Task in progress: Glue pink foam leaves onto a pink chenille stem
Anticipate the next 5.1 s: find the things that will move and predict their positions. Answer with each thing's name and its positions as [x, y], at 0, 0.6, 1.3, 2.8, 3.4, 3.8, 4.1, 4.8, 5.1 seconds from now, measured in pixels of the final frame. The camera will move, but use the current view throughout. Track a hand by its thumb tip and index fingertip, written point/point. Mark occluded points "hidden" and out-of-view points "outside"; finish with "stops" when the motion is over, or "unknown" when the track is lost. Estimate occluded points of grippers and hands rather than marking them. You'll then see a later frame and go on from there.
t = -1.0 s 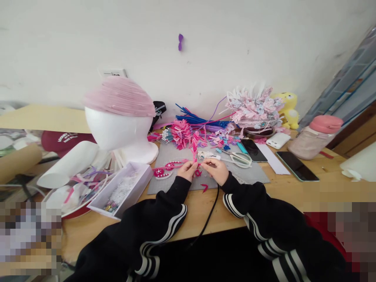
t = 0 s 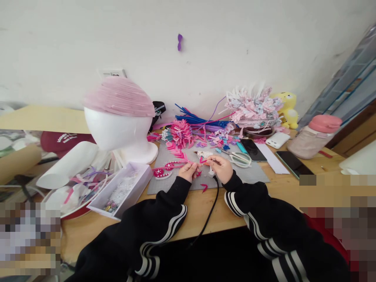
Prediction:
pink chenille stem with foam leaves: [179, 154] [202, 150] [206, 152] [204, 152] [206, 153] [206, 152] [206, 152] [200, 149] [198, 151]
left hand: [199, 162]/[199, 167] [202, 169]/[197, 177] [205, 167]/[198, 174] [201, 164]/[196, 176] [202, 166]/[196, 174] [201, 167]/[196, 173] [202, 164]/[196, 174] [200, 163]/[198, 175] [203, 168]/[202, 176]

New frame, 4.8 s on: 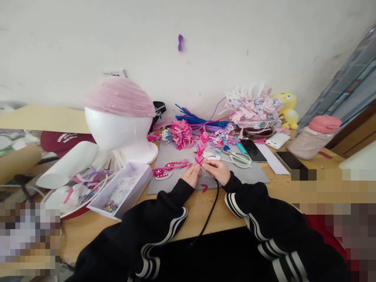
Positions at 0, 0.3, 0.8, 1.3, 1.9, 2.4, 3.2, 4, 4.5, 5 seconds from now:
pink chenille stem with foam leaves: [200, 149] [198, 151] [200, 150] [200, 149] [200, 151] [196, 152] [196, 154] [194, 153] [197, 154] [194, 156]
left hand: [200, 163]/[198, 175] [204, 168]/[202, 176] [204, 169]/[203, 176] [204, 170]/[204, 177] [203, 168]/[200, 167] [204, 165]/[199, 169] [201, 165]/[196, 164] [198, 164]/[198, 165] [184, 155]/[184, 159] [198, 161]/[196, 162]

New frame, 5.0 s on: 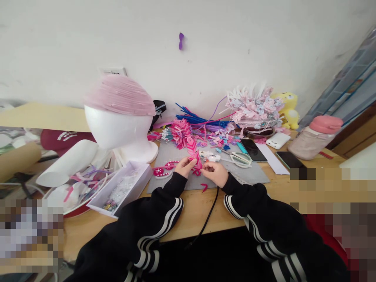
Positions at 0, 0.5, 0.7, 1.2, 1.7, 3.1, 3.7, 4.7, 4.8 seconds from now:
pink chenille stem with foam leaves: [194, 156] [197, 164] [203, 170] [201, 180] [196, 180] [198, 179] stops
left hand: [198, 160]/[196, 161] [199, 162]/[196, 166] [207, 171]/[204, 168] [205, 166]/[202, 172] [202, 167]/[201, 169] [200, 166]/[199, 169] [202, 167]/[200, 170] [200, 164]/[200, 169] [200, 164]/[200, 169]
right hand: [200, 171]/[201, 172] [204, 161]/[204, 165] [210, 155]/[209, 154] [205, 162]/[204, 162] [206, 165]/[203, 165] [204, 166]/[203, 166] [204, 166]/[205, 169] [202, 166]/[202, 167] [203, 166]/[202, 167]

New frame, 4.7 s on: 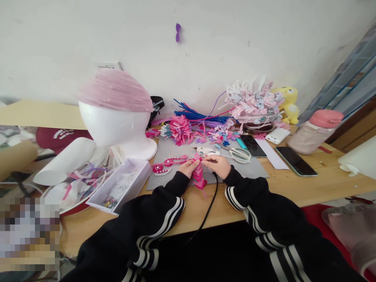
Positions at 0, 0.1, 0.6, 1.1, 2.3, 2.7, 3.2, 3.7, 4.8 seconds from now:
pink chenille stem with foam leaves: [199, 173] [199, 173] [200, 173] [200, 174] [204, 176] [207, 176] stops
left hand: [200, 160]/[199, 165] [200, 160]/[200, 165] [201, 161]/[201, 166] [202, 164]/[201, 169] [205, 166]/[199, 166] [204, 163]/[201, 163] [198, 162]/[200, 162] [201, 163]/[201, 163] [197, 162]/[197, 163]

